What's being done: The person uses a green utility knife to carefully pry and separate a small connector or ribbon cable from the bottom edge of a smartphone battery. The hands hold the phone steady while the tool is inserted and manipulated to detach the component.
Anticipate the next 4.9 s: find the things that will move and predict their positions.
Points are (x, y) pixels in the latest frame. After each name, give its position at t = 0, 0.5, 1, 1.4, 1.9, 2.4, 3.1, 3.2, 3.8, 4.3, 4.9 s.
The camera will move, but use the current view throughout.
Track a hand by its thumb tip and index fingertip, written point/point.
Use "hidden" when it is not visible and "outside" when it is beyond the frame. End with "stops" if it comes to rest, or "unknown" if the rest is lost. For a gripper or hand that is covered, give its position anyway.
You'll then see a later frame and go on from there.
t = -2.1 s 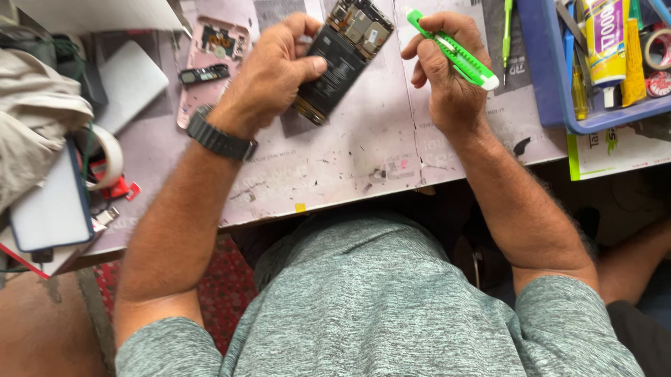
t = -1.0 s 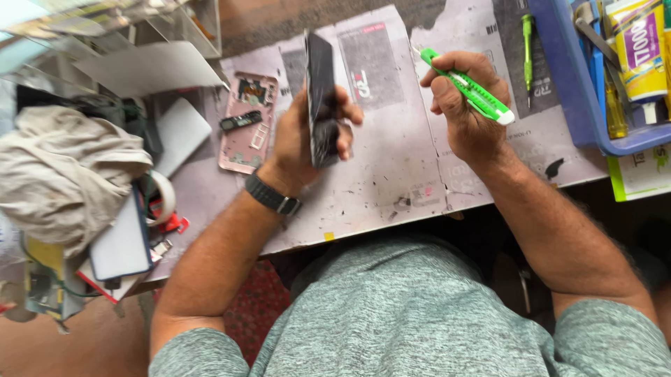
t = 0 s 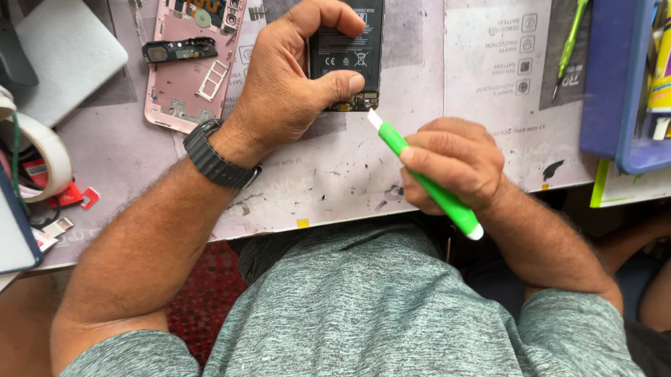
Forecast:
green utility knife: (428, 176) (423, 167) (422, 164) (425, 163) (427, 163) (427, 163) (419, 165) (418, 165) (417, 165) (424, 164) (425, 165)
left hand: (363, 84)/(361, 29) (355, 85)/(355, 35) (356, 86)/(356, 39) stops
right hand: (406, 155)/(405, 146) (394, 151)/(397, 138) (394, 146)/(398, 135) (397, 141)/(399, 132) (397, 141)/(400, 131) (398, 143)/(400, 131) (390, 156)/(390, 140) (391, 158)/(387, 139) (392, 157)/(386, 144) (402, 158)/(395, 136) (397, 151)/(399, 132)

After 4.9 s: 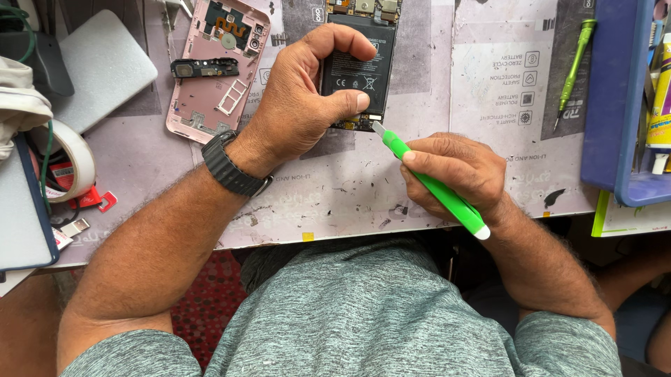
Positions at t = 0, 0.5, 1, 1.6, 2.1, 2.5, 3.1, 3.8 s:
opened smartphone with exposed battery: (358, 60) (355, 60) (354, 55) (350, 54) (349, 54) (348, 52) (345, 47) (343, 47)
green utility knife: (432, 181) (429, 179) (437, 187) (426, 188) (411, 186) (411, 186) (408, 182) (404, 181)
left hand: (366, 102)/(371, 56) (374, 116)/(367, 61) (371, 111)/(364, 58) (371, 102)/(350, 67) (375, 104)/(350, 66) (374, 103)/(349, 66) (374, 97)/(350, 62) (371, 96)/(347, 61)
right hand: (404, 164)/(411, 148) (402, 163)/(407, 151) (411, 161)/(414, 154) (410, 163)/(404, 151) (388, 177)/(387, 158) (390, 178)/(388, 157) (393, 170)/(383, 155) (390, 172)/(379, 156)

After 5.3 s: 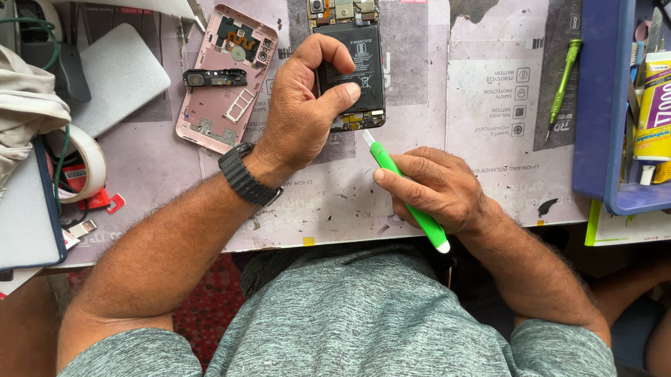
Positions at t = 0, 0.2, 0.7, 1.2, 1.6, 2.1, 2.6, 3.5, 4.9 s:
green utility knife: (407, 193) (406, 192) (403, 191) (400, 191) (403, 197) (409, 195) (415, 194) (428, 185) (424, 193)
right hand: (386, 189)/(377, 169) (388, 189)/(376, 170) (388, 187)/(372, 169) (384, 191)/(372, 171) (386, 193)/(375, 176) (385, 190)/(380, 171) (387, 187)/(387, 169) (404, 162)/(405, 148) (398, 184)/(398, 168)

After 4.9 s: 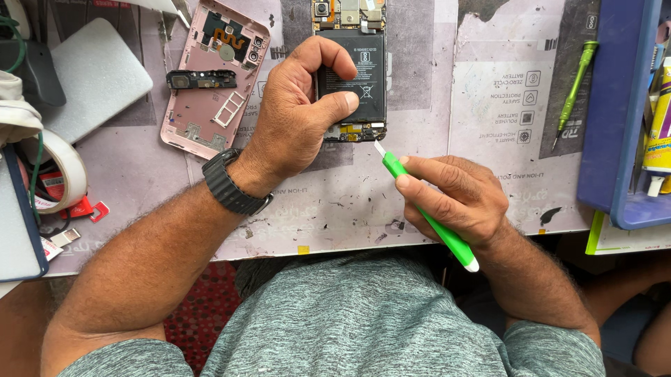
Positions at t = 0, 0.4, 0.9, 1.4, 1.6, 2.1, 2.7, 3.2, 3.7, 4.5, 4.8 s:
green utility knife: (428, 207) (429, 203) (417, 211) (412, 206) (410, 202) (404, 206) (396, 208) (402, 209) (402, 210) (394, 205) (395, 206)
left hand: (354, 101)/(352, 77) (352, 103)/(347, 79) (359, 100)/(354, 78) (362, 99)/(356, 76) (363, 100)/(359, 76) (363, 103)/(363, 79) (363, 105)/(361, 79) (364, 105)/(363, 79) stops
right hand: (400, 195)/(401, 181) (404, 186)/(406, 174) (387, 198)/(389, 185) (387, 190)/(384, 180) (386, 189)/(383, 179) (385, 191)/(377, 182) (383, 195)/(375, 188) (384, 196)/(377, 189) (383, 193)/(377, 186) stops

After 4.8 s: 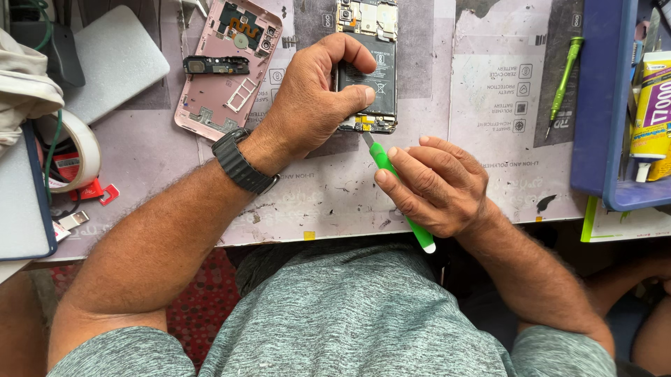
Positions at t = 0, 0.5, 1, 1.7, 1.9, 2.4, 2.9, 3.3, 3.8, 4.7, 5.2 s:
opened smartphone with exposed battery: (366, 67) (366, 69) (384, 81) (378, 76) (379, 76) (378, 70) (377, 61) (373, 63) (375, 60) (364, 57) (361, 55)
green utility knife: (399, 193) (401, 193) (506, 73) (484, 56) (485, 57) (513, 90) (452, 100) (447, 106) (446, 100) (448, 103) (449, 105)
left hand: (372, 95)/(373, 69) (372, 97)/(372, 72) (379, 112)/(382, 84) (371, 131)/(381, 83) (372, 131)/(382, 85) (372, 123)/(378, 85) (372, 118)/(373, 82) (368, 119)/(371, 80) (370, 117)/(371, 79) (386, 112)/(360, 70) (385, 103)/(360, 66)
right hand: (385, 179)/(378, 173) (386, 178)/(381, 173) (450, 66)/(474, 27) (420, 60)/(442, 14) (419, 60)/(441, 14) (443, 104)/(478, 42) (387, 121)/(428, 54) (390, 120)/(425, 60) (389, 116)/(427, 51) (394, 127)/(429, 60) (397, 123)/(426, 66)

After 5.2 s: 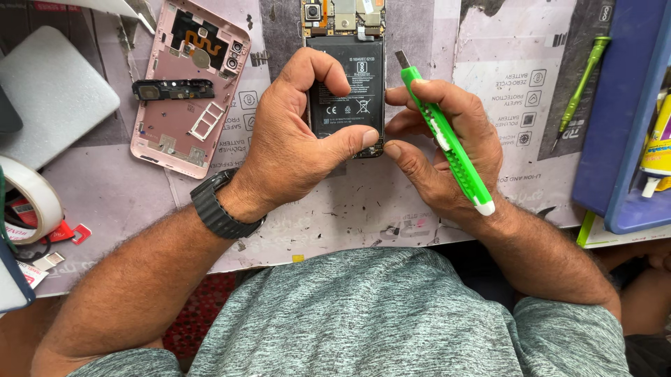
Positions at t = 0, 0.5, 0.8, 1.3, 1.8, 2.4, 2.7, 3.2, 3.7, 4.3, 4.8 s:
green utility knife: (446, 136) (446, 137) (444, 138) (446, 138) (445, 140) (444, 138) (442, 136) (472, 143) (453, 234) (472, 222) (456, 241)
left hand: (374, 134)/(345, 93) (372, 133)/(341, 93) (374, 132)/(343, 94) (346, 110)/(347, 90) (348, 115)/(348, 101) (351, 115)/(352, 98) (348, 115)/(349, 99) (348, 113)/(350, 91) (343, 109)/(345, 86) stops
right hand: (388, 150)/(420, 93) (391, 150)/(421, 94) (391, 149)/(419, 95) (394, 146)/(421, 95) (392, 153)/(421, 95) (389, 145)/(417, 94) (391, 142)/(417, 93) (440, 141)/(447, 93) (408, 209)/(418, 199) (428, 186)/(446, 183) (402, 217)/(404, 205)

